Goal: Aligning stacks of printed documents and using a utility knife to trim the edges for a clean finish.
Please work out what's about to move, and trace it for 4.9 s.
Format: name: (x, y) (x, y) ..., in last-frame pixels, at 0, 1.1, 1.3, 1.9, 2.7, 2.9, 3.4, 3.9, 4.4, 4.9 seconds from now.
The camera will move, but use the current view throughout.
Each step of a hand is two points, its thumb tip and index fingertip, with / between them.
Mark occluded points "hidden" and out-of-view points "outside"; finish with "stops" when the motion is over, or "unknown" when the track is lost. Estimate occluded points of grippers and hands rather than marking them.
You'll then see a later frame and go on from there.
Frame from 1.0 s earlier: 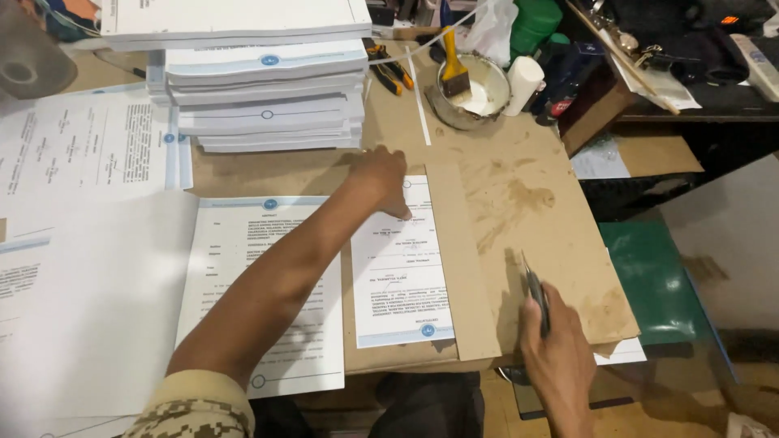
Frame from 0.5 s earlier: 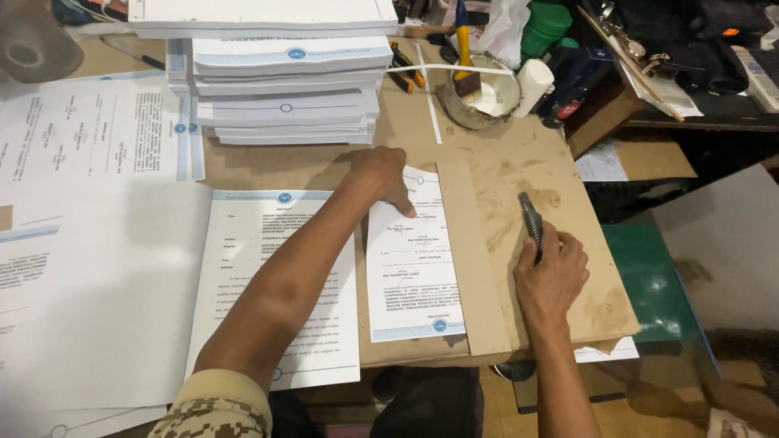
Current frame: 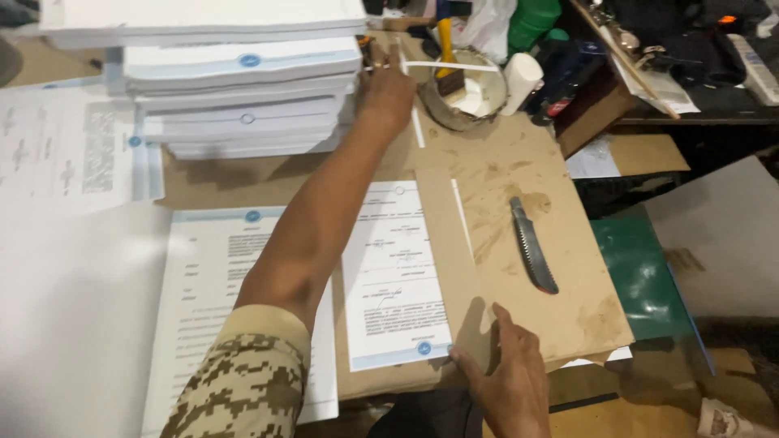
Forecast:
black utility knife: (532, 246) (532, 246) (532, 246) (532, 246) (532, 246) (533, 243) hidden hidden hidden (445, 213)
long brown cardboard strip: (454, 268) (541, 292) (545, 273) (557, 204) (389, 93) stops
printed sheet with signatures and blank back: (396, 275) (418, 268) (422, 266) (418, 334) (315, 377) (321, 363) (377, 337) (397, 324) (611, 225) (519, 291)
thin white paper offcut: (438, 64) (366, 99) stops
left hand: (396, 95)/(404, 80) (391, 225)/(372, 158) (386, 206)/(374, 168) (374, 268)/(376, 270) (233, 363)/(250, 326) (239, 331)/(244, 307) (325, 269)/(328, 242) (360, 250)/(360, 237) (572, 291)/(571, 297) (517, 333)/(505, 277)
right hand: (457, 350)/(500, 304) (558, 407)/(561, 370) unknown

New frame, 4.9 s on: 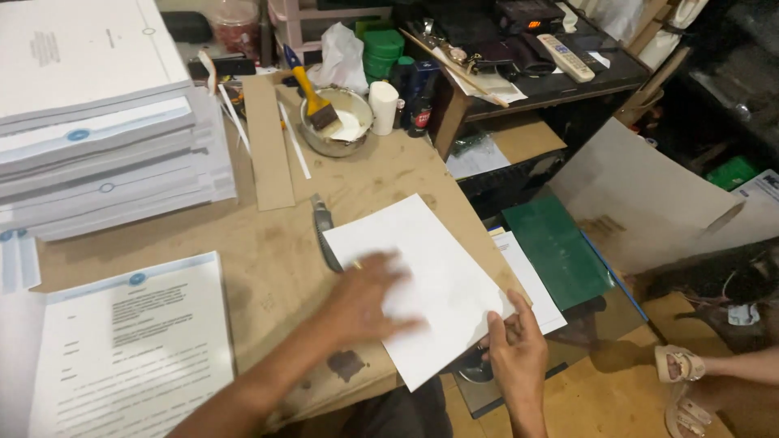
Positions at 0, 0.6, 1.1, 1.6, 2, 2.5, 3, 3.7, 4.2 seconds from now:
printed sheet with signatures and blank back: (420, 286) (437, 276) (428, 259) (426, 245) (427, 247) (442, 240) (453, 245) (446, 246) (443, 246)
left hand: (415, 323)/(403, 276) (394, 223)/(392, 212) (399, 206)/(402, 202) (397, 203)/(401, 196) (398, 203)/(400, 196) (411, 191)/(409, 199) (419, 184)/(415, 188) (415, 183)/(412, 183) (415, 181)/(411, 183)
right hand: (492, 315)/(508, 289) (503, 308)/(522, 292) (500, 223)/(491, 208) (460, 175)/(451, 167) (466, 172)/(459, 167) (504, 254)/(507, 234) (518, 273)/(530, 268) (513, 283)/(533, 273) (511, 285)/(529, 274)

